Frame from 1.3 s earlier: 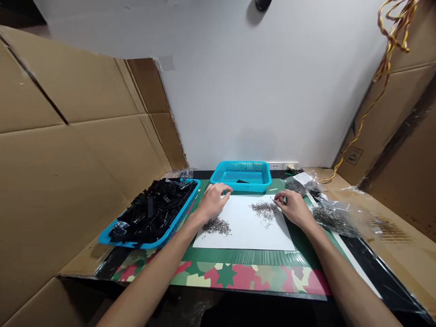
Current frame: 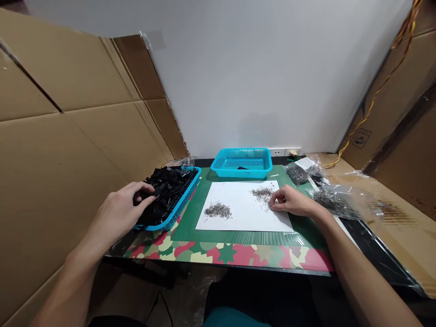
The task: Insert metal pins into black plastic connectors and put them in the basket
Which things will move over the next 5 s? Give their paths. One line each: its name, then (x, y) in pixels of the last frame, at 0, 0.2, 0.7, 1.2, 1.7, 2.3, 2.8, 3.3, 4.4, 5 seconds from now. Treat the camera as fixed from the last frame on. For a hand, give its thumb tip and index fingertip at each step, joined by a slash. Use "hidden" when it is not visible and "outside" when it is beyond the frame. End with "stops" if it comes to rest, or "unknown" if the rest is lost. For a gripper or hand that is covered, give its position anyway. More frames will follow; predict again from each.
black plastic connector: (144, 194) (149, 188) (238, 183) (246, 179) (247, 186) (245, 189) (249, 190) (247, 195) (266, 211) (265, 212)
left hand: (154, 192)/(152, 194) (157, 185)/(156, 183) (242, 184)/(243, 183) (251, 178)/(251, 175) (250, 185)/(255, 185) (248, 186)/(248, 184) (253, 192)/(257, 185) (251, 192)/(253, 195) (263, 218)/(267, 214) (266, 220)/(268, 213)
right hand: (273, 207)/(273, 211) (273, 208)/(272, 212) (268, 207)/(272, 210) (267, 202)/(273, 204) (266, 189)/(265, 190) (263, 194)/(262, 194) (263, 191)/(263, 194) (263, 200)/(261, 202) (278, 211)/(276, 201) (278, 212)/(276, 203)

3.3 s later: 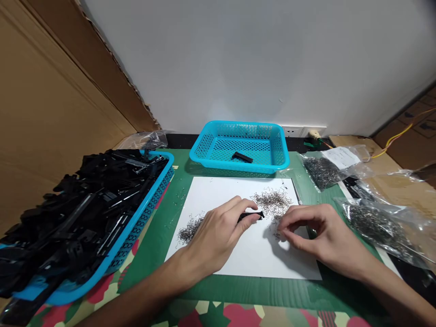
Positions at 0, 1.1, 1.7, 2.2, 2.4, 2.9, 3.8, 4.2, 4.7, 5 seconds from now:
black plastic connector: (251, 216) (282, 248) (282, 251) (278, 249) (279, 249) (282, 250) stops
thin metal tweezers: (296, 193) (296, 193) (296, 193) (296, 193) (296, 193) (296, 193) (313, 233) (308, 237) stops
left hand: (258, 215)/(259, 213) (280, 267)/(283, 252) (286, 274)/(286, 253) (286, 275)/(280, 256) (285, 273)/(279, 257) (282, 270)/(284, 252) (281, 267)/(285, 252) (282, 267)/(286, 253) (282, 266)/(285, 253) (283, 269)/(286, 253)
right hand: (280, 232)/(276, 235) (300, 244)/(298, 228) (298, 242)/(296, 229) (291, 237)/(305, 236) (292, 236)/(315, 236) (299, 197)/(307, 201) (301, 236)/(303, 241) (298, 238)/(300, 244) (300, 234)/(304, 243) (298, 238)/(302, 247)

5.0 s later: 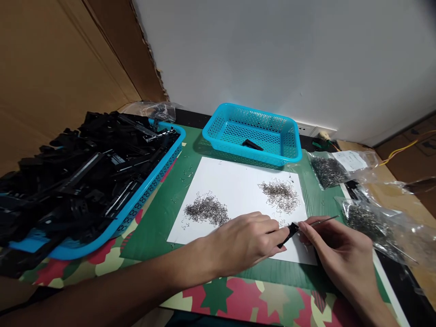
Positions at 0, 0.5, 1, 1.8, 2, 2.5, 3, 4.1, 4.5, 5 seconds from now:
black plastic connector: (287, 234) (285, 234) (272, 191) (271, 200) (272, 198) (274, 196) (272, 192) (279, 194) (276, 200) (278, 200)
thin metal tweezers: (318, 222) (314, 220) (319, 188) stops
left hand: (284, 250)/(288, 237) (287, 251)/(291, 236) (268, 201)/(272, 199) (272, 210)/(278, 212) (272, 209)/(278, 210) (271, 209)/(280, 210) (268, 205)/(277, 204) (278, 217)/(283, 209) (276, 217)/(279, 219) (276, 215)/(281, 215)
right hand: (301, 224)/(303, 233) (301, 224)/(302, 232) (305, 209)/(309, 192) (290, 217)/(282, 222) (288, 217)/(281, 221) (287, 216)/(282, 222) (288, 215)/(280, 221) (293, 208)/(292, 217) (285, 211)/(283, 220) (288, 210)/(285, 218)

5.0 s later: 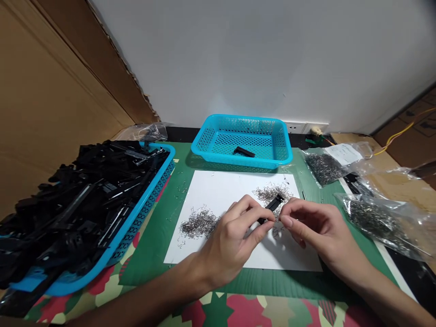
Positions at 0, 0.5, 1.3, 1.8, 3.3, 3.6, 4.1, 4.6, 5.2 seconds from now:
black plastic connector: (270, 208) (270, 209) (264, 205) (269, 206) (272, 209) (264, 196) (212, 146) (213, 161) (219, 163)
left hand: (270, 225)/(276, 224) (271, 225)/(274, 227) (266, 219)/(271, 222) (269, 224)/(278, 220) (271, 224)/(271, 215) (262, 210)/(261, 202) (219, 160)/(217, 156) (221, 171)/(222, 169) (225, 173)/(226, 172)
right hand: (280, 219)/(280, 227) (282, 217)/(277, 222) (290, 226)/(279, 220) (285, 230)/(272, 220) (293, 215)/(293, 221) (294, 224)/(286, 226) (241, 231)/(238, 233) (236, 224)/(236, 234) (243, 226)/(234, 228)

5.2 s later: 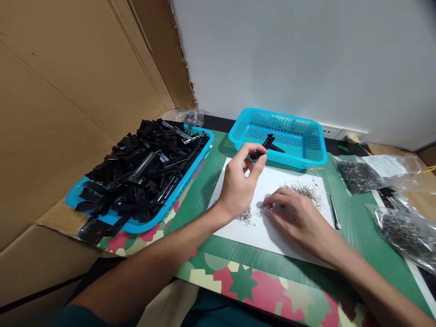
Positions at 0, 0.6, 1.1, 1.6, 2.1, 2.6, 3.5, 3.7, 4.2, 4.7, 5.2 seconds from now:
black plastic connector: (263, 146) (267, 149) (295, 182) (297, 184) (306, 184) (307, 186) (309, 190) (310, 190) (311, 193) (318, 205) (322, 239)
left hand: (268, 156)/(268, 156) (272, 161)/(273, 161) (298, 196)/(297, 198) (293, 196)/(295, 202) (296, 198)/(297, 175) (303, 203)/(302, 184) (304, 205)/(308, 187) (306, 206)/(310, 189) (307, 198)/(307, 194) (315, 221)/(312, 200) (313, 247)/(317, 238)
right hand: (270, 209)/(261, 209) (274, 199)/(274, 205) (306, 188)/(302, 194) (301, 198)/(299, 203) (309, 203)/(311, 208) (311, 205)/(307, 206) (318, 213)/(305, 209) (317, 213)/(303, 207) (309, 207)/(307, 205) (322, 215)/(314, 216) (346, 208)/(350, 221)

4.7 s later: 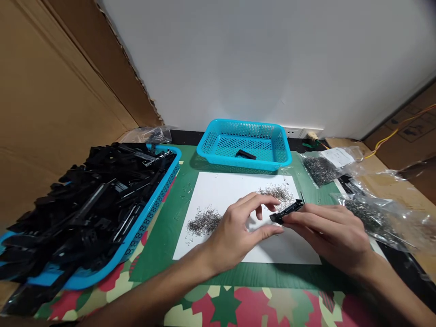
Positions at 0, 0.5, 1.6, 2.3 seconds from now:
black plastic connector: (287, 212) (296, 245) (287, 247) (287, 251)
thin metal tweezers: (302, 197) (302, 197) (305, 230) (304, 236)
left hand: (285, 229)/(282, 207) (289, 255)/(292, 244) (287, 252)/(288, 247) (288, 257)/(288, 254)
right hand: (291, 221)/(285, 223) (314, 207)/(321, 218) (293, 241)/(292, 248) (293, 245)/(293, 263)

